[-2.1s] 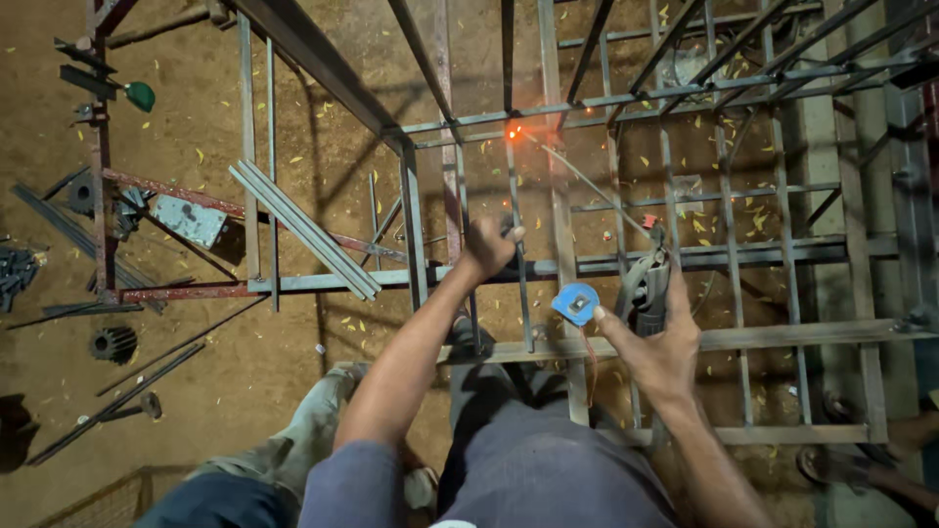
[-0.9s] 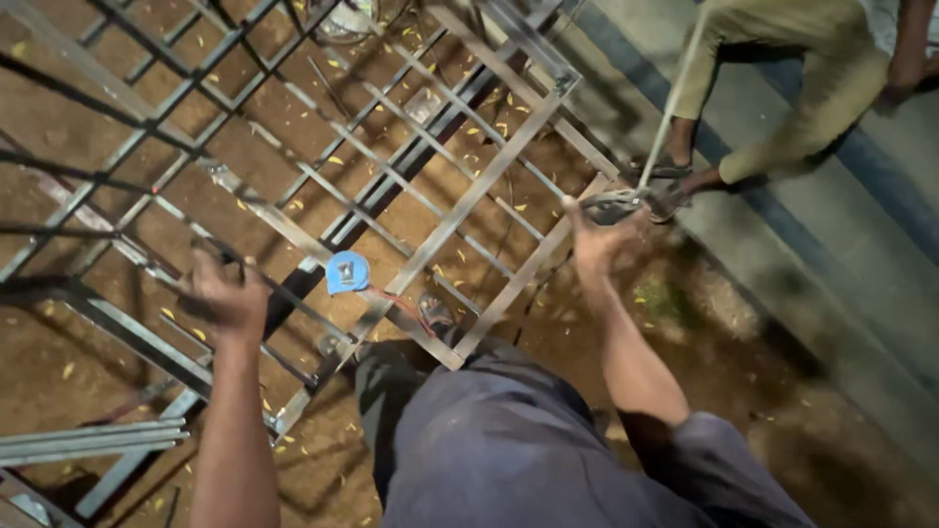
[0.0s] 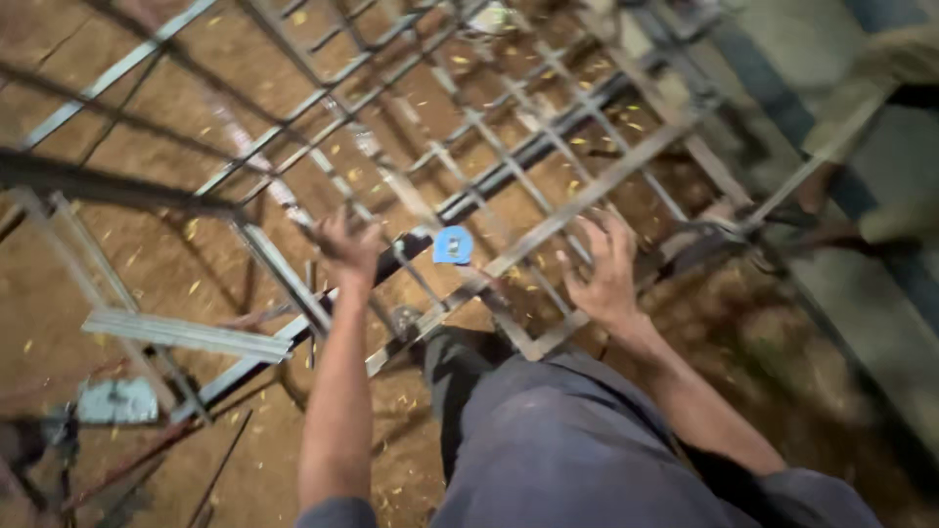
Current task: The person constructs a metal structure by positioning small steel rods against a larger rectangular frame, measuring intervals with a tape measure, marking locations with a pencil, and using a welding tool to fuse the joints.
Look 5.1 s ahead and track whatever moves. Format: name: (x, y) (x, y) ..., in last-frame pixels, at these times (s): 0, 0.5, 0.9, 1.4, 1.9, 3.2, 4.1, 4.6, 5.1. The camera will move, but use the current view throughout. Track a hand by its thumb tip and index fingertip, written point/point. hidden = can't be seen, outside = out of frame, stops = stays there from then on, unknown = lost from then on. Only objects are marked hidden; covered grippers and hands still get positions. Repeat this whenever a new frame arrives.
blue tape measure: (452, 245) (440, 243) (464, 220) (474, 229) (500, 204) (496, 199) (510, 184) (475, 93) (432, 76)
left hand: (373, 223)/(354, 212) (374, 209)/(327, 185) (369, 215)/(368, 221) (282, 237)/(294, 239) (323, 227)/(314, 218) (381, 234)/(358, 225) (381, 237)/(366, 232) (375, 237)/(361, 225) (369, 238)/(354, 230)
right hand: (557, 252)/(584, 210) (416, 260)/(418, 216) (418, 236)/(425, 208) (443, 249)/(426, 227) (475, 223)/(454, 216) (474, 216)/(455, 210) (474, 203)/(471, 197) (450, 112)/(447, 101) (410, 98)/(411, 91)

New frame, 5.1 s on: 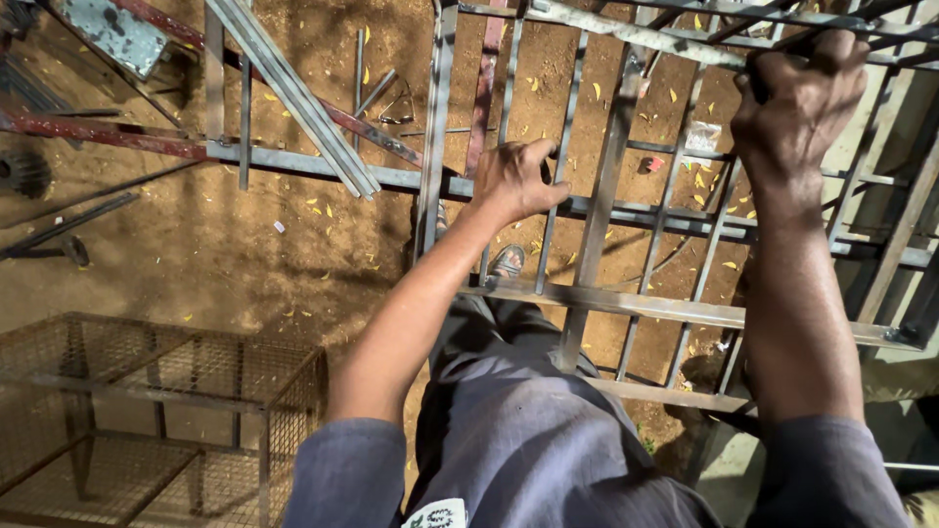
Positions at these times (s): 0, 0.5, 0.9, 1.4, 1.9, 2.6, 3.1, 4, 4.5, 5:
blue tape measure: (763, 73) (763, 65) (764, 99) (767, 283) (713, 290) (695, 291) (695, 293) (696, 300) (680, 281) (682, 276)
left hand: (563, 189)/(546, 161) (558, 187)/(543, 169) (562, 192)/(544, 148) (566, 206)/(507, 109) (576, 200)/(532, 147) (574, 198)/(533, 145) (575, 198)/(533, 140) (571, 192)/(531, 142) (570, 179)/(529, 131) (567, 175)/(524, 126)
right hand: (744, 90)/(756, 86) (760, 67)/(753, 57) (762, 90)/(757, 81) (744, 289)/(751, 275) (706, 301)/(702, 286) (686, 301)/(683, 289) (690, 304)/(686, 289) (690, 309)/(685, 294) (678, 295)/(669, 274) (678, 292)/(670, 271)

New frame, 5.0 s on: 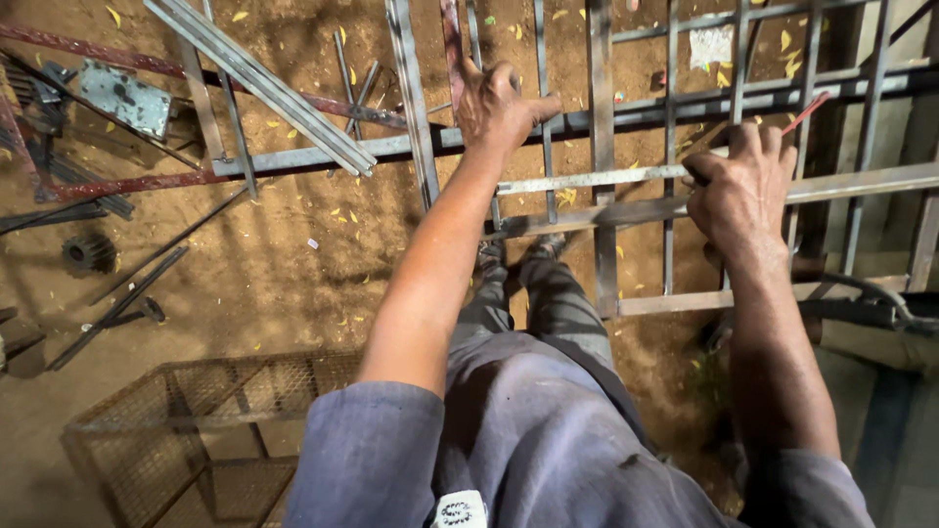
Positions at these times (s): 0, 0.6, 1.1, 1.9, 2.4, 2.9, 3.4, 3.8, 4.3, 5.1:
welding electrode holder: (866, 309) (866, 309) (866, 309) (866, 309) (866, 309) (866, 309) (837, 341) (837, 373) (711, 426) (710, 424)
blue tape measure: (701, 172) (711, 177) (784, 164) (758, 149) (770, 86) (756, 108) stops
left hand: (557, 104)/(503, 68) (554, 105)/(508, 84) (550, 97)/(506, 69) (550, 101)/(509, 92) (546, 102)/(506, 93) (538, 112)/(495, 92) (532, 116)/(489, 83) (529, 108)/(480, 70) (531, 106)/(484, 77) (528, 106)/(486, 83)
right hand: (701, 189)/(687, 169) (699, 185)/(688, 166) (740, 174)/(760, 144) (747, 141)/(769, 124) (776, 66)/(787, 69) (800, 248)/(806, 250) (820, 321)/(839, 325) (807, 356)/(885, 354) (657, 440)/(727, 381) (657, 441)/(716, 375)

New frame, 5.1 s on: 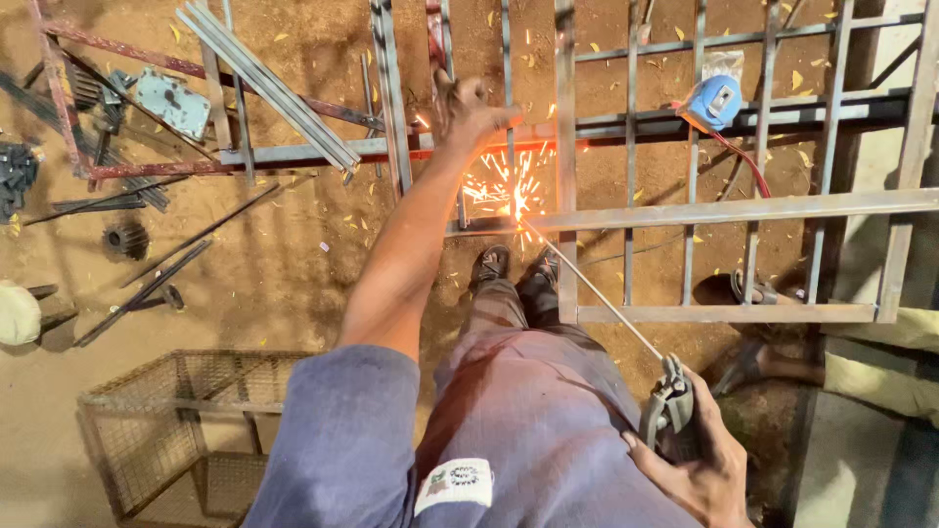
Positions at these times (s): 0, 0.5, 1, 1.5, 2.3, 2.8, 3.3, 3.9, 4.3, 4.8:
welding electrode holder: (672, 411) (671, 409) (668, 404) (666, 409) (702, 423) (873, 418) (883, 344) (876, 341) (852, 340) (775, 317)
left hand: (521, 112)/(483, 92) (523, 110)/(487, 82) (523, 105)/(485, 99) (529, 105)/(491, 84) (524, 102)/(485, 64) (517, 105)/(478, 80) (516, 109)/(474, 88) (517, 107)/(478, 90) (511, 101)/(466, 60) (388, 52)/(369, 44)
right hand: (631, 436)/(691, 369) (631, 428)/(691, 365) (627, 425)/(678, 362) (631, 431)/(679, 363) (654, 420)/(726, 362) (817, 399)/(900, 392) (828, 325)/(902, 336) (828, 320)/(928, 351) (814, 308)/(917, 340) (781, 330)/(857, 353)

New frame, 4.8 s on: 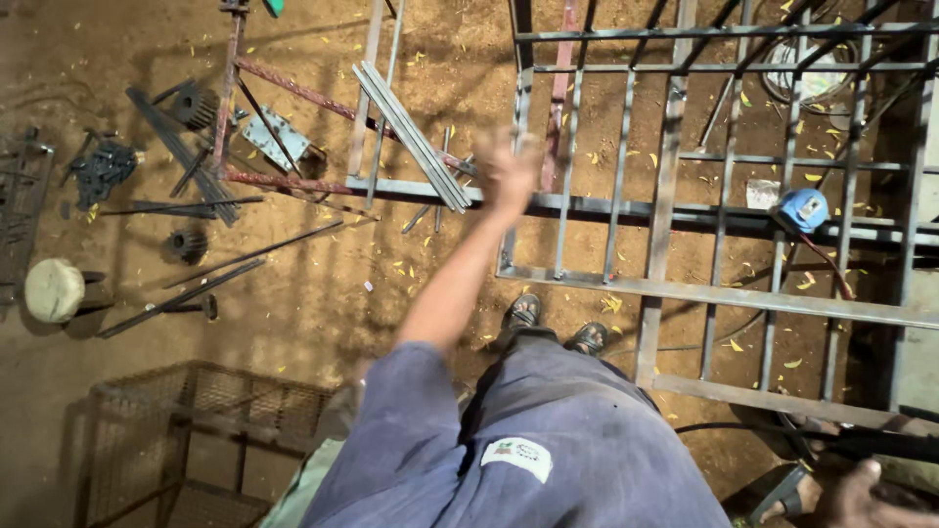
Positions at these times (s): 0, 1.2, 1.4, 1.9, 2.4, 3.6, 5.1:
welding electrode holder: (888, 444) outside stops
blue tape measure: (801, 211) (801, 211) (801, 211) (801, 211) (809, 200) (760, 234) (757, 77)
short steel rod: hidden (426, 131) (455, 154) (504, 240) (493, 303) (477, 254) (493, 429)
left hand: (534, 139)/(517, 130) (433, 142)/(436, 135) (462, 164)/(464, 158) (511, 252)/(511, 250) (517, 292)/(510, 319) (506, 249)/(497, 261) (506, 406)/(507, 425)
right hand: (864, 466)/outside (869, 482)/(904, 499) (857, 417)/(873, 416) (804, 313)/(842, 293) (766, 234)/(792, 186) (755, 244)/(763, 238) (751, 76)/(760, 89)

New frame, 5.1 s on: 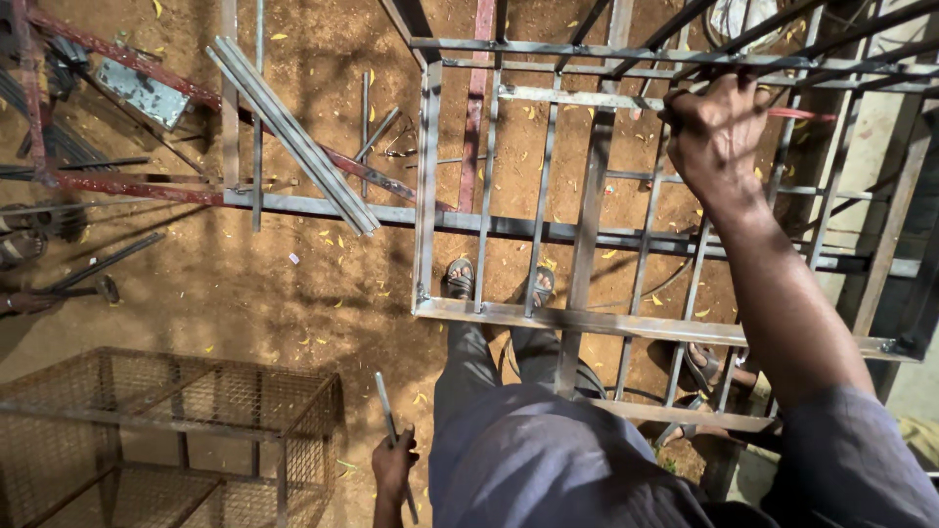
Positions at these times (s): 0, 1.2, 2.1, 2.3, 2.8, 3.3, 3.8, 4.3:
blue tape measure: (681, 109) (671, 301) (673, 359) (674, 365) (721, 386) (810, 451) (834, 470) (871, 422)
short steel rod: (396, 447) (401, 428) (390, 429) (379, 414) (388, 378) (574, 212) (702, 125) (703, 154)
left hand: (410, 424)/(412, 438) (417, 414)/(416, 423) (404, 411)/(404, 424) (393, 401)/(391, 418) (401, 378)/(396, 389) (580, 233)/(575, 231) (718, 145)/(705, 136) (720, 150)/(689, 147)
right hand: (676, 98)/(684, 115) (656, 292)/(659, 279) (649, 337)/(651, 322) (648, 337)/(654, 319) (690, 348)/(697, 333) (768, 404)/(786, 395) (787, 431)/(803, 428) (813, 398)/(830, 389)

